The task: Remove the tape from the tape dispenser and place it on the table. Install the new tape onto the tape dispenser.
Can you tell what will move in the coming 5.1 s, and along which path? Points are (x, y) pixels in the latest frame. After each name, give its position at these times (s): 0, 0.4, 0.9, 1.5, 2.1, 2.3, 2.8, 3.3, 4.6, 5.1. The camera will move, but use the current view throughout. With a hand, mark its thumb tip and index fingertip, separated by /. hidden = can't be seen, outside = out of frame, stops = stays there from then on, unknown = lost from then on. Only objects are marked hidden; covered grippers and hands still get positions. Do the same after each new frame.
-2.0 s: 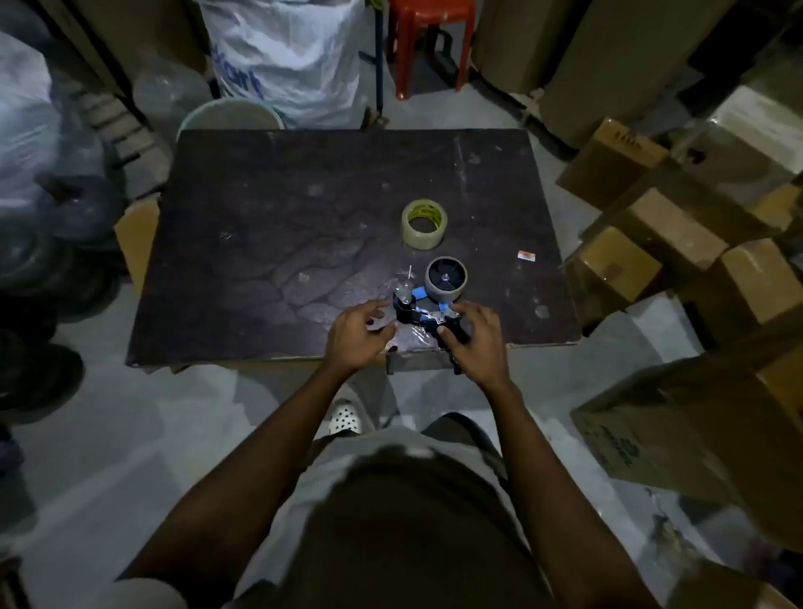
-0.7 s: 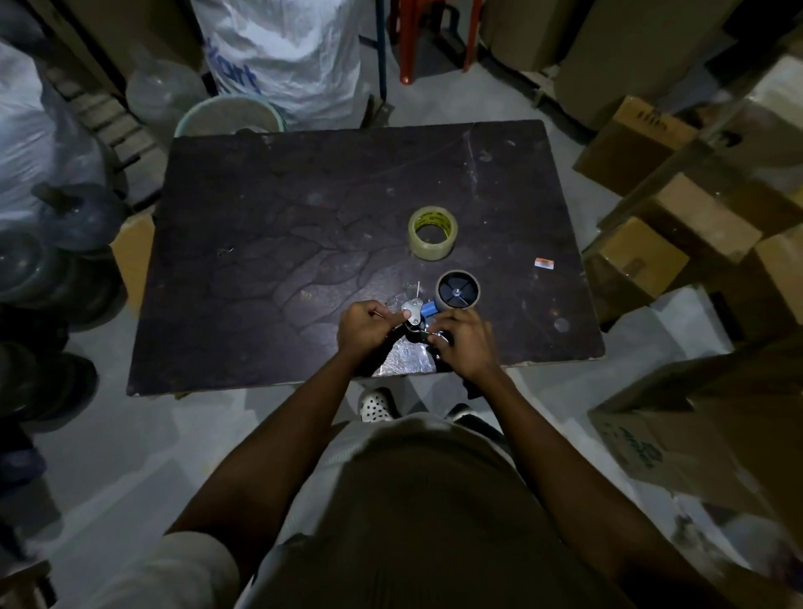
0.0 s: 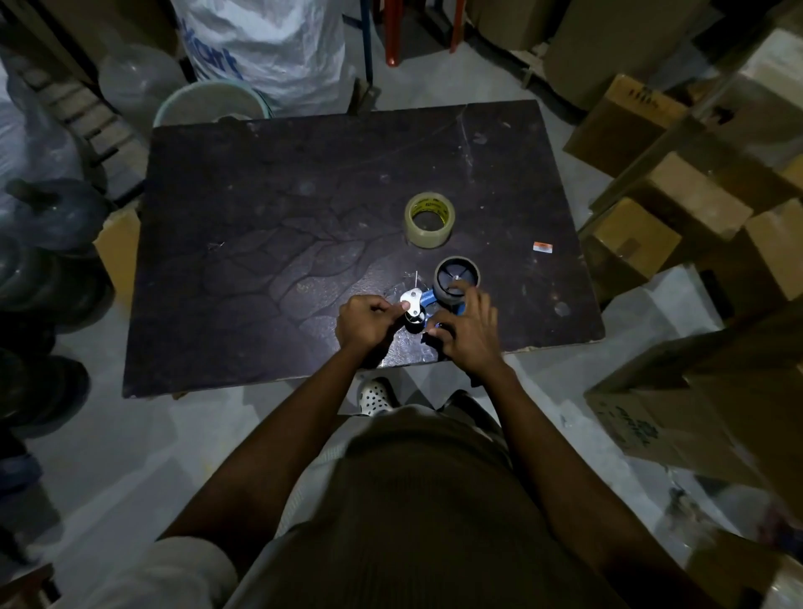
used-up brown tape core: (457, 279) (457, 279) (457, 279) (457, 280) (455, 281) (455, 282) (451, 281) (446, 284) (495, 259) (501, 262)
left hand: (410, 300)/(399, 316) (409, 302)/(398, 319) (413, 271)/(402, 284) (450, 274)/(438, 280) (439, 281)/(434, 269) (438, 279)/(431, 270) (434, 280)/(425, 274) (432, 282)/(422, 272) (423, 240)/(413, 244) (389, 238)/(384, 246)
right hand: (428, 332)/(433, 331) (446, 315)/(448, 313) (469, 271)/(479, 260) (474, 273)/(470, 282) (470, 283)/(468, 270) (470, 289)/(469, 274) (464, 284)/(467, 272) (466, 287)/(464, 276) (509, 264)/(511, 271) (493, 255)/(493, 248)

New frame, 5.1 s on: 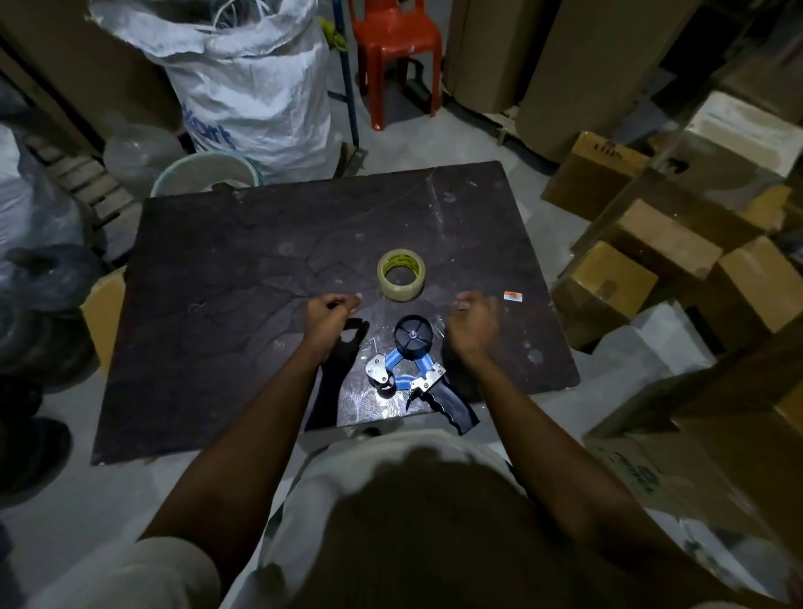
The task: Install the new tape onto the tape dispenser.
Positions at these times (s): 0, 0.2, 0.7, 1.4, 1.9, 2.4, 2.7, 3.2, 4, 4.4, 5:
full yellowish clear tape roll: (400, 274) (400, 272) (400, 274) (410, 279) (403, 280) (402, 267) (402, 282) (414, 289) (413, 298) (423, 312) (422, 333)
left hand: (358, 296)/(354, 303) (358, 290)/(356, 297) (355, 295)/(354, 301) (360, 297)/(360, 299) (355, 304)/(358, 289) (353, 295)/(363, 284) (374, 273)/(372, 276) (382, 317)/(384, 308) (389, 300)/(385, 299) (400, 308)/(396, 310) (400, 331)/(394, 325)
right hand: (458, 308)/(459, 301) (407, 278)/(417, 281) (405, 280)/(415, 290) (413, 288)/(417, 299) (407, 285)/(412, 298) (406, 273)/(417, 278) (407, 288)/(417, 294) (417, 297)/(428, 307) (422, 311)/(429, 322) (436, 319)/(452, 322) (439, 343)/(450, 334)

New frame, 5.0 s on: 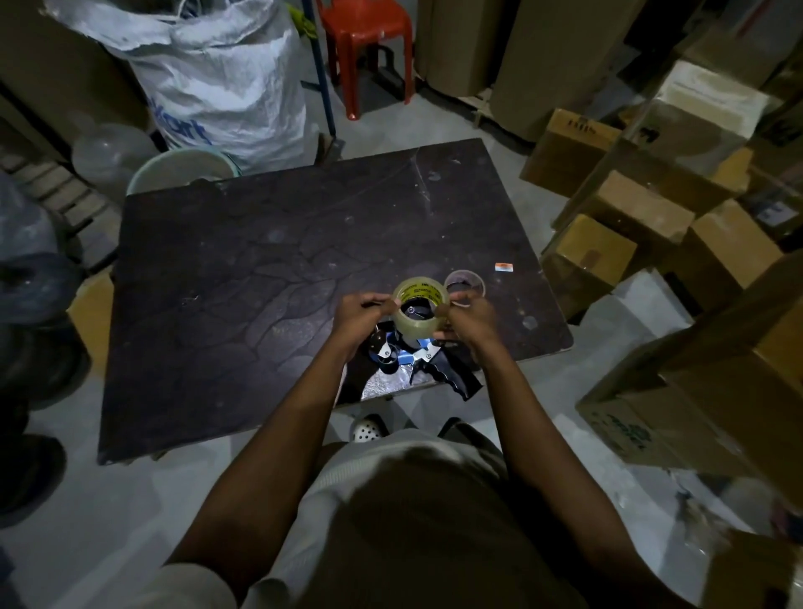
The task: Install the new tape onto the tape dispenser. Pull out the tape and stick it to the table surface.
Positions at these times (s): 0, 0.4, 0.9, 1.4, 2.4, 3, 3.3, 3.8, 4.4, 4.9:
left hand: (399, 305)/(392, 301) (398, 305)/(393, 302) (393, 306)/(392, 305) (395, 302)/(392, 309) (394, 309)/(387, 315) (405, 337)/(385, 329) (412, 340)/(384, 340) (397, 336)/(388, 337) (406, 345)/(399, 348) (389, 372)/(384, 371)
right hand: (438, 314)/(447, 305) (438, 311)/(442, 305) (433, 308)/(439, 303) (436, 306)/(433, 302) (431, 300)/(429, 304) (429, 304)/(435, 304) (430, 322)/(433, 316) (431, 399)/(428, 337) (426, 374)/(440, 357) (419, 373)/(440, 355)

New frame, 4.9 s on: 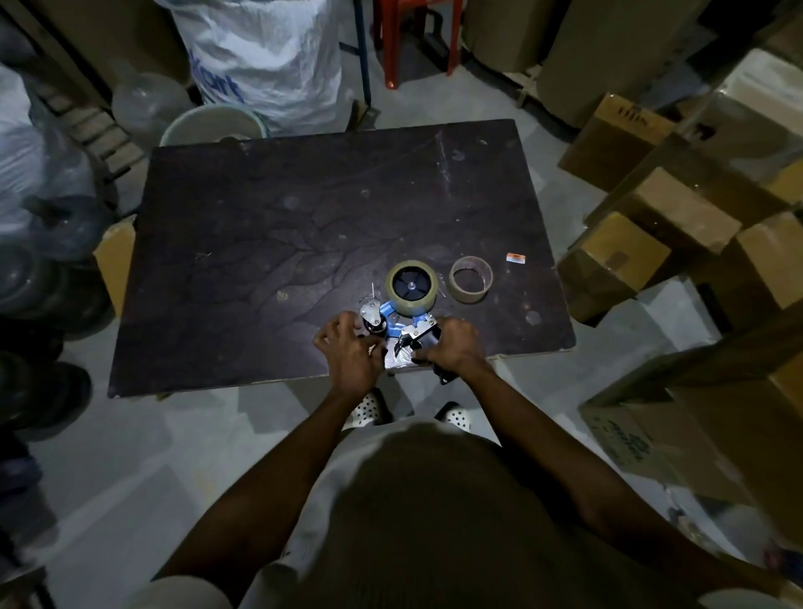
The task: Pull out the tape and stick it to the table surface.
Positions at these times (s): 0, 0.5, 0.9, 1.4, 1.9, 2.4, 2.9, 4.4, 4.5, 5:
blue and black tape dispenser gun: (406, 326) (406, 329) (405, 326) (403, 325) (403, 325) (399, 319) (429, 232) (468, 213) (469, 228) (473, 217)
full yellowish clear tape roll: (412, 286) (412, 286) (412, 286) (412, 286) (408, 288) (406, 285) (447, 174) (493, 152) (492, 171) (501, 159)
left hand: (381, 348)/(376, 347) (361, 367)/(358, 362) (358, 366)/(357, 367) (358, 366)/(356, 369) (359, 358)/(356, 362) (342, 325)/(353, 326) (366, 234)/(370, 234) (383, 143)/(391, 144) (371, 139)/(376, 141) (409, 218)/(417, 273)
right hand: (410, 354)/(435, 339) (409, 356)/(433, 341) (404, 356)/(431, 322) (387, 345)/(434, 312) (393, 346)/(440, 320) (396, 344)/(402, 349) (423, 272)/(433, 284) (449, 256)/(464, 239) (450, 272)/(465, 257) (455, 262)/(464, 259)

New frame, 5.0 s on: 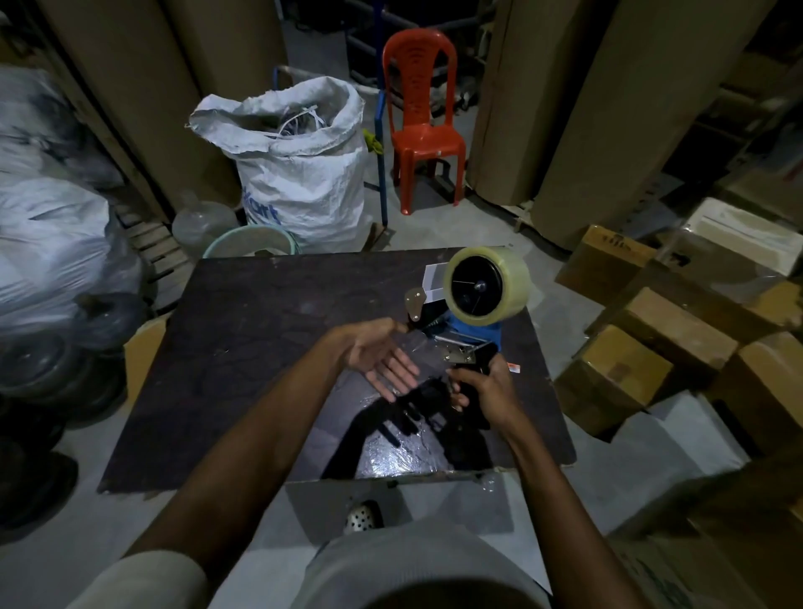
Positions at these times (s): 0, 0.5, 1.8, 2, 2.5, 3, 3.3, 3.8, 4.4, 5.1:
blue and black tape dispenser gun: (462, 333) (467, 337) (420, 411) (413, 417) (412, 404) (410, 410) (426, 474) (437, 537) (458, 520) (434, 409)
full yellowish clear tape roll: (486, 285) (491, 288) (427, 379) (416, 386) (415, 371) (413, 375) (431, 438) (445, 497) (475, 486) (405, 389)
left hand: (408, 330)/(413, 380) (403, 339)/(406, 341) (391, 349)/(386, 350) (389, 359)/(388, 360) (395, 359)/(391, 358) (370, 379)/(395, 371) (368, 381)/(403, 358) (369, 376)/(402, 360) (367, 392)/(400, 359) (356, 367)/(360, 348)
right hand: (445, 372)/(455, 369) (452, 378)/(464, 375) (412, 446)/(431, 418) (397, 441)/(427, 427) (402, 430)/(421, 416) (404, 444)/(410, 440) (417, 519)/(430, 495) (431, 594)/(438, 553) (434, 565)/(451, 551) (424, 450)/(453, 431)

